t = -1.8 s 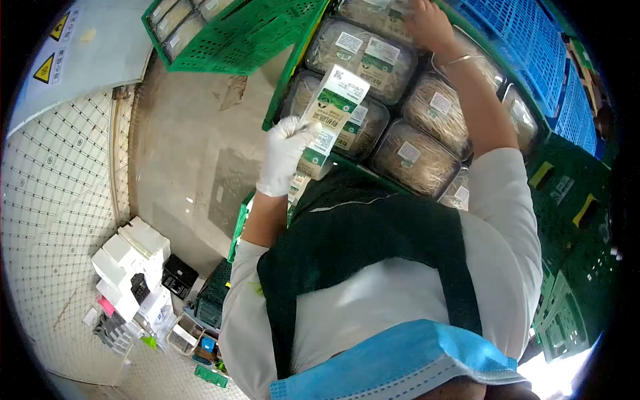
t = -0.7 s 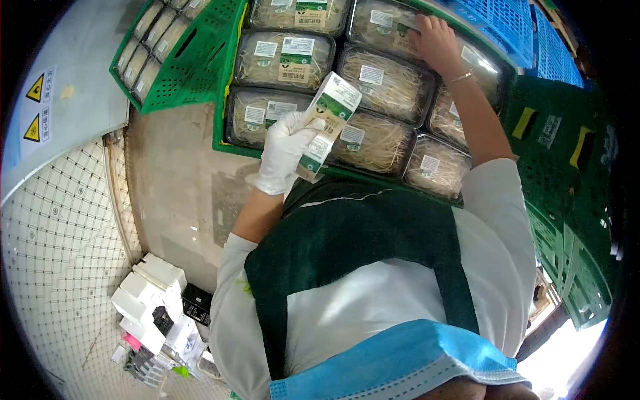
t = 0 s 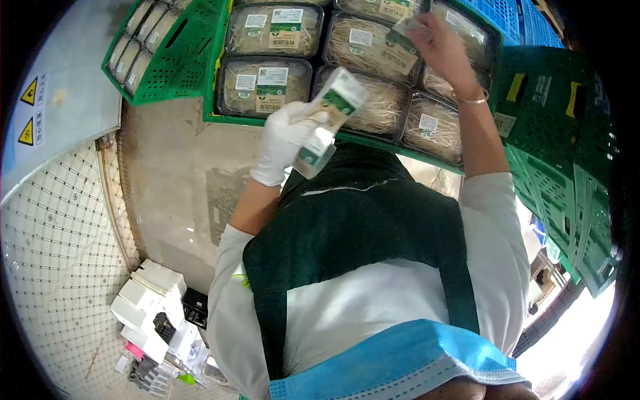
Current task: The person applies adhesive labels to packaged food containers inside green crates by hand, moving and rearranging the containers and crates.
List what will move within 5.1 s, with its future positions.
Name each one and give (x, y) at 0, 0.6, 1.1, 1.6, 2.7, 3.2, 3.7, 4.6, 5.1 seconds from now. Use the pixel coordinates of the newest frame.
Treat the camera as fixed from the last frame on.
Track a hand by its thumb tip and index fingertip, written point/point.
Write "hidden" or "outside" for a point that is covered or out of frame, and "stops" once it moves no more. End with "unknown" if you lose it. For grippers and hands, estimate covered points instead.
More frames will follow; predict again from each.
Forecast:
strip of adhesive labels: (328, 118) (320, 160) (294, 173) (375, 185) (421, 169) (422, 165) (364, 142) (273, 100) (396, 69)
green and white label: hidden hidden hidden (400, 159) (451, 137) (451, 137) (451, 137) (451, 137) hidden
clear-lidded sprout container: (273, 30) (273, 30) (273, 30) (273, 30) (273, 30) (273, 30) (273, 30) (273, 30) (395, 7)
clear-lidded sprout container: (264, 87) (264, 87) (264, 87) (264, 87) (264, 87) (264, 87) (264, 87) (264, 87) outside
clear-lidded sprout container: (440, 80) (440, 80) (440, 80) (440, 80) (440, 80) (440, 80) (440, 80) (440, 80) (524, 87)
clear-lidded sprout container: (435, 128) (435, 128) (435, 128) (435, 128) (435, 128) (435, 128) (435, 128) (435, 125) (523, 204)
left hand: (324, 115)/(320, 113) (323, 156)/(321, 148) (288, 182)/(289, 168) (379, 190)/(374, 182) (426, 161)/(417, 158) (422, 156)/(417, 144) (359, 146)/(355, 140) (347, 53)/(327, 59) (413, 45)/(373, 40)
right hand: (405, 35)/(408, 24) (337, 156)/(332, 142) (377, 107)/(390, 89) (423, 160)/(427, 143) (484, 86)/(488, 72) (446, 160)/(444, 144) (476, 35)/(480, 23) (474, 104)/(473, 112) (564, 145)/(566, 144)

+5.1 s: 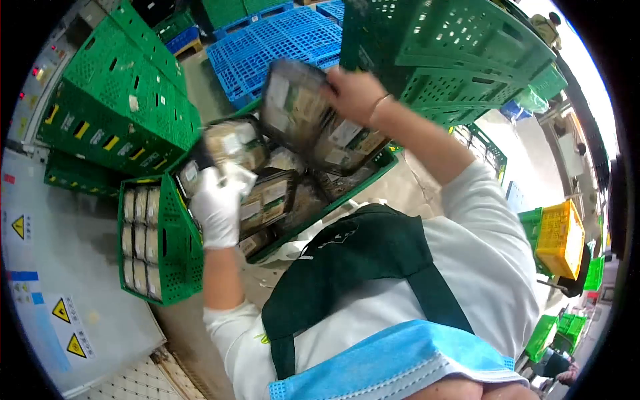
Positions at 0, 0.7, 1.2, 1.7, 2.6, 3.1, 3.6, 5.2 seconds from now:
strip of adhesive labels: (236, 180) (453, 8) outside (490, 36) (287, 359) (284, 303) (283, 233) outside
clear-lidded sprout container: (235, 145) (374, 28) outside hidden hidden hidden hidden hidden
clear-lidded sprout container: (197, 178) hidden (458, 22) hidden hidden hidden hidden hidden
clear-lidded sprout container: (297, 102) (448, 23) (493, 12) hidden hidden hidden hidden hidden
clear-lidded sprout container: (350, 142) (540, 19) (523, 37) hidden hidden hidden hidden hidden
clear-lidded sprout container: (268, 198) hidden hidden hidden (204, 200) hidden hidden hidden

